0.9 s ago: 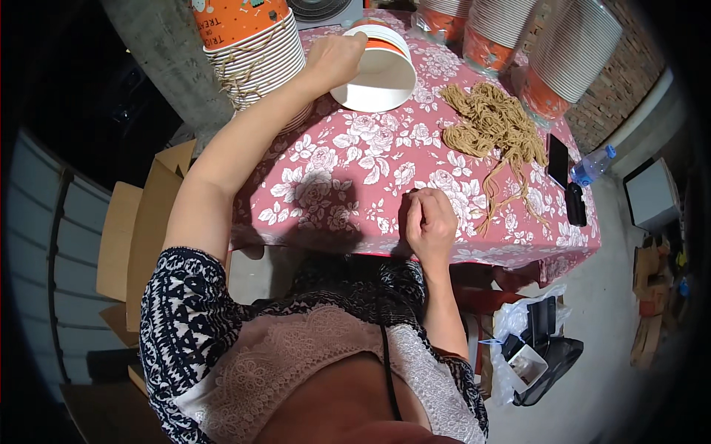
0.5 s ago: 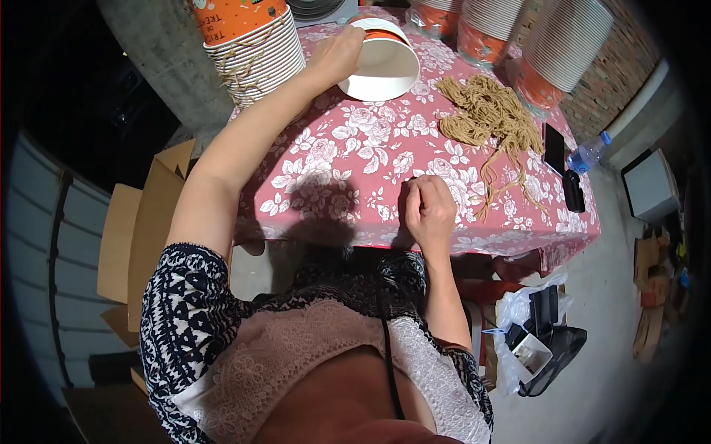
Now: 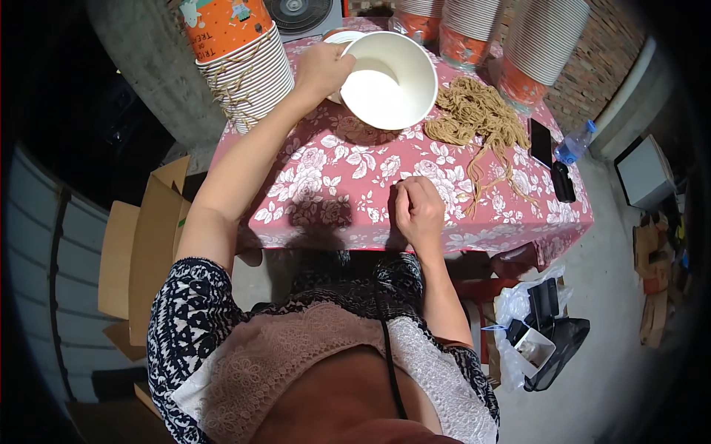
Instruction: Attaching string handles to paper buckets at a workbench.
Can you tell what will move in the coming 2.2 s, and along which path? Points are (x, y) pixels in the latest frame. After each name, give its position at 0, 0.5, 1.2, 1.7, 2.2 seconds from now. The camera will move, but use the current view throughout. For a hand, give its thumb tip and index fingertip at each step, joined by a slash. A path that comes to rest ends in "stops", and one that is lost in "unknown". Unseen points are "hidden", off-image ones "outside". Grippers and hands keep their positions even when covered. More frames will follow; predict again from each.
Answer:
orange Halloween paper bucket: (387, 81) (382, 123) (393, 129) (364, 121) (354, 164)
left hand: (348, 61)/(345, 62) (349, 93)/(353, 97) (361, 135)/(369, 105) (330, 121)/(325, 77) (371, 171)/(374, 136)
right hand: (403, 188)/(403, 189) (404, 186)/(405, 188) (437, 171)/(436, 149) (408, 148)/(405, 141) (434, 172)/(415, 166)

